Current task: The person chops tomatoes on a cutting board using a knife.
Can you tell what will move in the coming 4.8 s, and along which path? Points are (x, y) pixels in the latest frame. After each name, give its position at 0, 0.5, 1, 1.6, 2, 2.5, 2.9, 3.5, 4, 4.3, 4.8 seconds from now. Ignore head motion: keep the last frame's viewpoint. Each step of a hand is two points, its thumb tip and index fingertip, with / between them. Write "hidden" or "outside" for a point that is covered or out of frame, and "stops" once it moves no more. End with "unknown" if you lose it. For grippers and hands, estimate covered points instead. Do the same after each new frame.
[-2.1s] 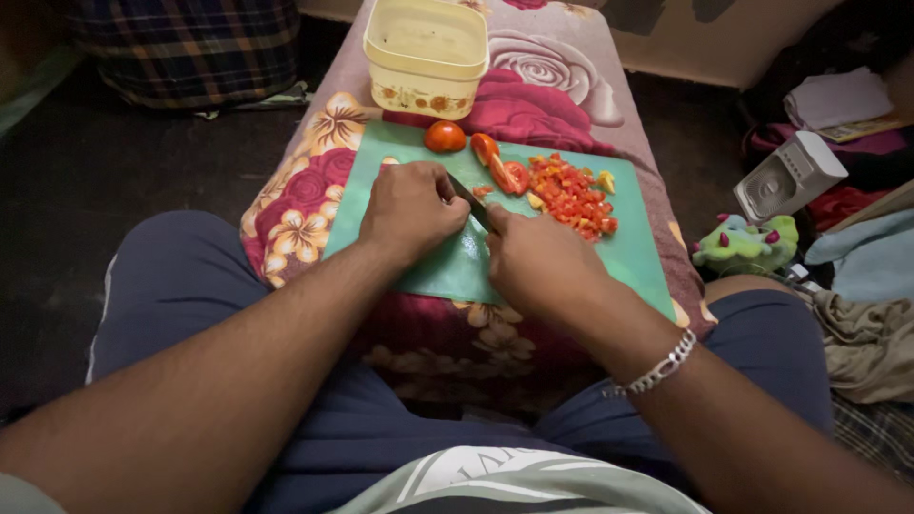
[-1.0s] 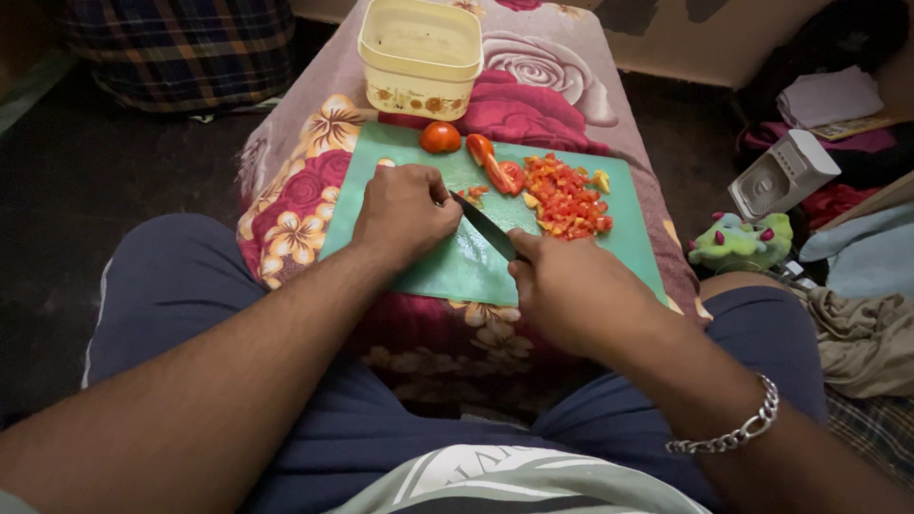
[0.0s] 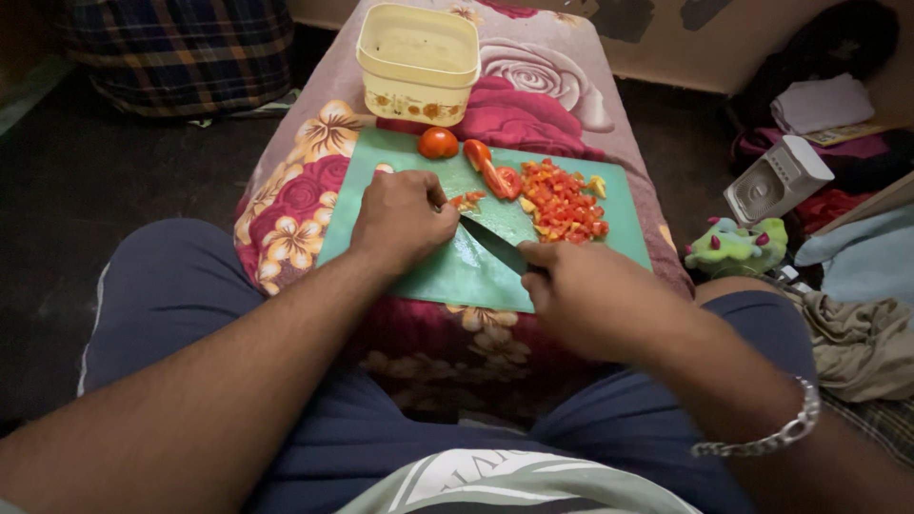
black-handled kitchen knife: (501, 248) (523, 223) (508, 220) (517, 237) (545, 240) (559, 237) (557, 214) (521, 228) (519, 227) (514, 227) (501, 231)
long tomato wedge: (493, 180) (493, 180) (493, 180) (493, 180) (493, 180) (511, 181) (502, 190) (459, 201) (459, 212) stops
left hand: (446, 205)/(438, 207) (452, 205)/(446, 200) (454, 211)/(454, 201) (439, 189)/(433, 176) (455, 196)/(444, 178) (505, 187)/(496, 179) (489, 194)/(487, 178) (454, 207)/(456, 175) (472, 216)/(454, 206) (466, 206)/(450, 202) (469, 216)/(451, 209)
right hand: (515, 277)/(510, 252) (543, 254)/(541, 231) (522, 247)/(522, 233) (538, 272)/(541, 265) (567, 271)/(573, 273) (577, 268)/(581, 256) (578, 253)/(575, 241) (538, 263)/(541, 240) (532, 257)/(539, 235) (535, 259)/(539, 241) (525, 265)/(524, 244)

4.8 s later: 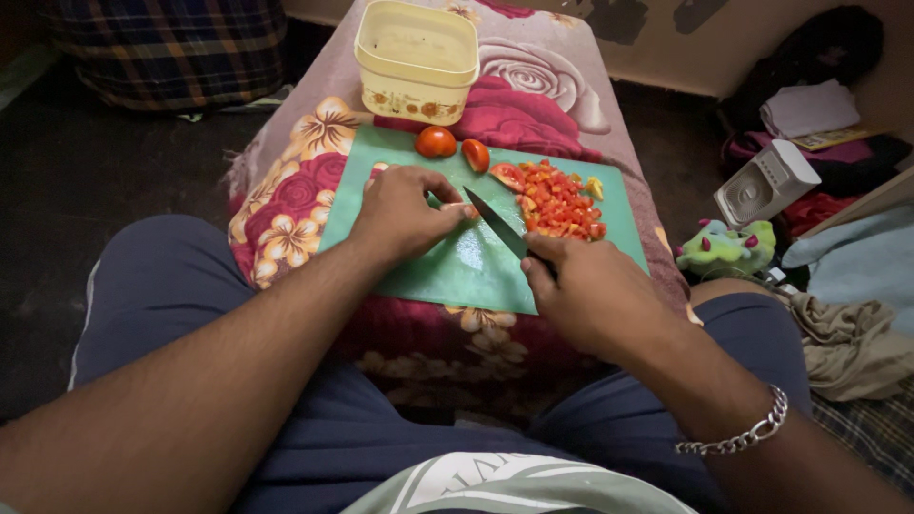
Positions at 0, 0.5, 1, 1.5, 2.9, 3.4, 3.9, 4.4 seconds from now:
black-handled kitchen knife: (503, 231) (488, 220) (494, 227) (511, 250) (522, 256) (516, 255) (510, 237) (511, 223)
right hand: (527, 266)/(525, 244) (505, 253)/(510, 231) (513, 263)/(517, 242) (534, 286)/(534, 279) (548, 294)/(555, 292) (546, 296)/(553, 295) (529, 267)/(530, 260) (531, 252)/(532, 239)

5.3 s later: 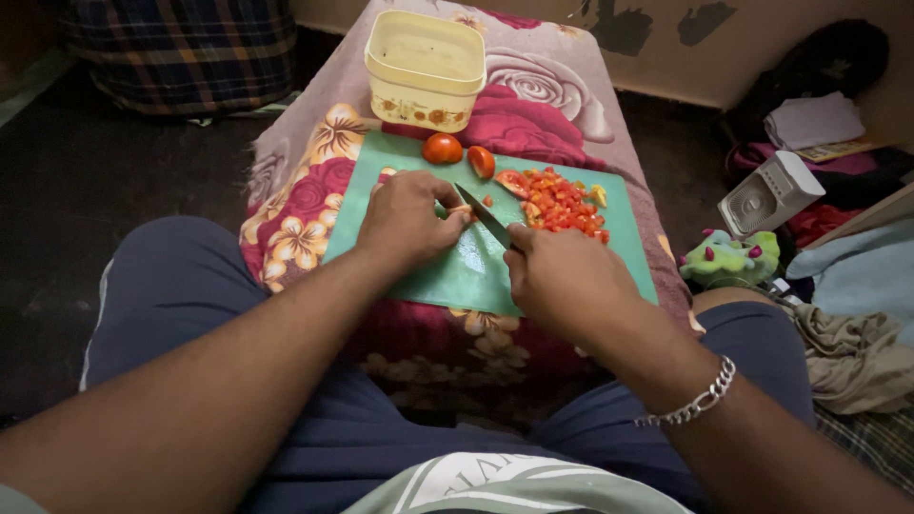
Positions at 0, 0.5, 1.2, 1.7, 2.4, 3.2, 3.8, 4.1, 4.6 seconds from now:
black-handled kitchen knife: (491, 224) (496, 236) (487, 222) (514, 233) (494, 224) (492, 225) (484, 218) (491, 232) (482, 217)
right hand: (512, 259)/(514, 239) (518, 278)/(521, 264) (502, 259)/(506, 237) (531, 271)/(534, 250) (512, 261)/(514, 237) (511, 264)/(516, 241) (499, 253)/(503, 238) (511, 274)/(513, 255) (497, 252)/(499, 235)

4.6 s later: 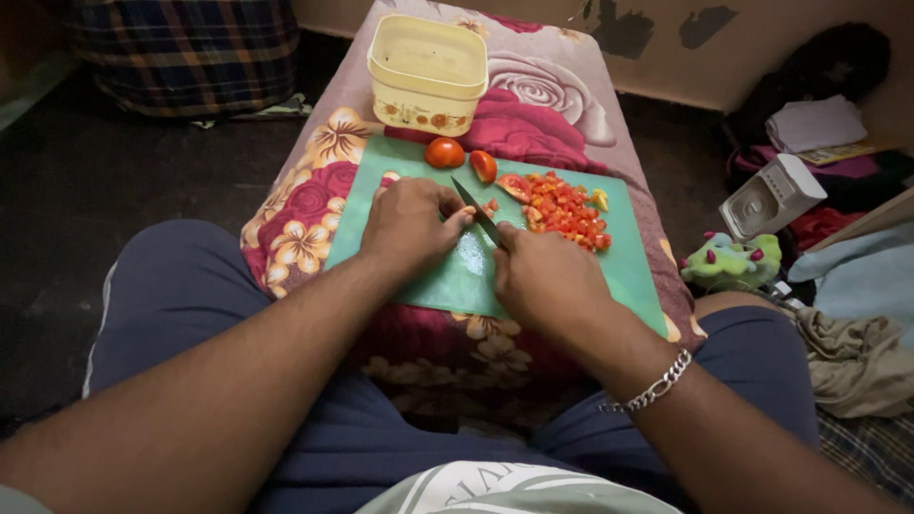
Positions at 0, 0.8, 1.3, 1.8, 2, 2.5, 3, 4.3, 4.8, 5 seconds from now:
black-handled kitchen knife: (484, 220) (498, 232) (490, 223) (482, 226) (494, 241) (502, 244) (491, 231) (490, 227) (478, 219) (491, 235)
left hand: (471, 218)/(460, 215) (461, 210)/(458, 207) (460, 209)/(462, 203) (463, 211)/(457, 206) (461, 210)/(454, 207) (459, 211)/(452, 208) (459, 208)/(452, 205) (447, 210)/(452, 205) (454, 212)/(453, 205) (455, 211)/(449, 209)
right hand: (499, 255)/(501, 237) (518, 269)/(524, 248) (507, 261)/(511, 239) (497, 261)/(505, 251) (514, 280)/(519, 268) (519, 283)/(524, 277) (507, 268)/(513, 258) (512, 262)/(518, 260) (492, 256)/(498, 244) (511, 274)/(515, 264)

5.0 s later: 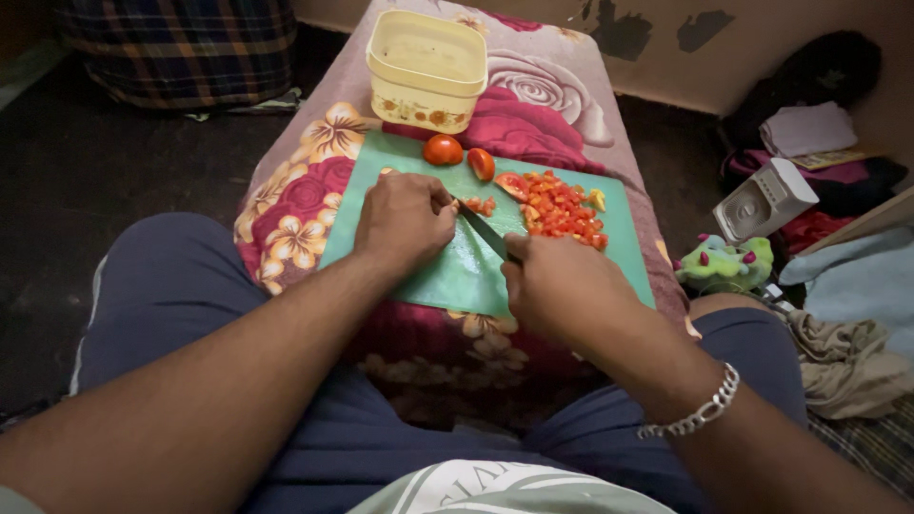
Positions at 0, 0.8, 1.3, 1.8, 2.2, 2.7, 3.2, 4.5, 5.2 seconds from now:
black-handled kitchen knife: (487, 233) (494, 233) (487, 230) (486, 230) (483, 227) (488, 233) (513, 256) (497, 234) (487, 226)
left hand: (451, 209)/(445, 206) (451, 208)/(442, 207) (451, 212)/(440, 212) (452, 211)/(439, 209) (451, 206)/(437, 209) (451, 206)/(437, 208) (448, 206)/(445, 183) (462, 210)/(455, 202) (461, 211)/(457, 204)
right hand: (507, 272)/(511, 262) (515, 272)/(515, 251) (517, 267)/(516, 250) (512, 263)/(511, 251) (508, 260)/(502, 238) (512, 268)/(510, 246) (541, 294)/(548, 278) (517, 275)/(520, 250) (504, 266)/(505, 240)

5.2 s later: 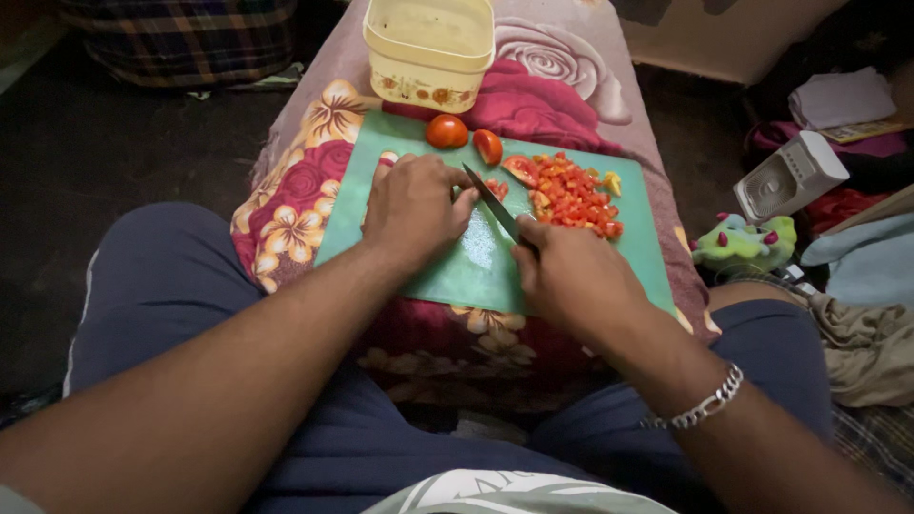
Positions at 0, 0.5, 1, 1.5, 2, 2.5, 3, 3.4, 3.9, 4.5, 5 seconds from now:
black-handled kitchen knife: (500, 213) (549, 215) (534, 225) (520, 232) (515, 224) (510, 219) (525, 226) (524, 221) (509, 232) (494, 225) (518, 248)
right hand: (518, 256)/(519, 228) (572, 258)/(579, 241) (555, 262)/(557, 241) (534, 262)/(541, 233) (533, 260)/(535, 248) (528, 257)/(531, 239) (547, 258)/(540, 263) (546, 262)/(549, 245) (523, 267)/(534, 248) (509, 263)/(513, 238) (535, 286)/(541, 254)

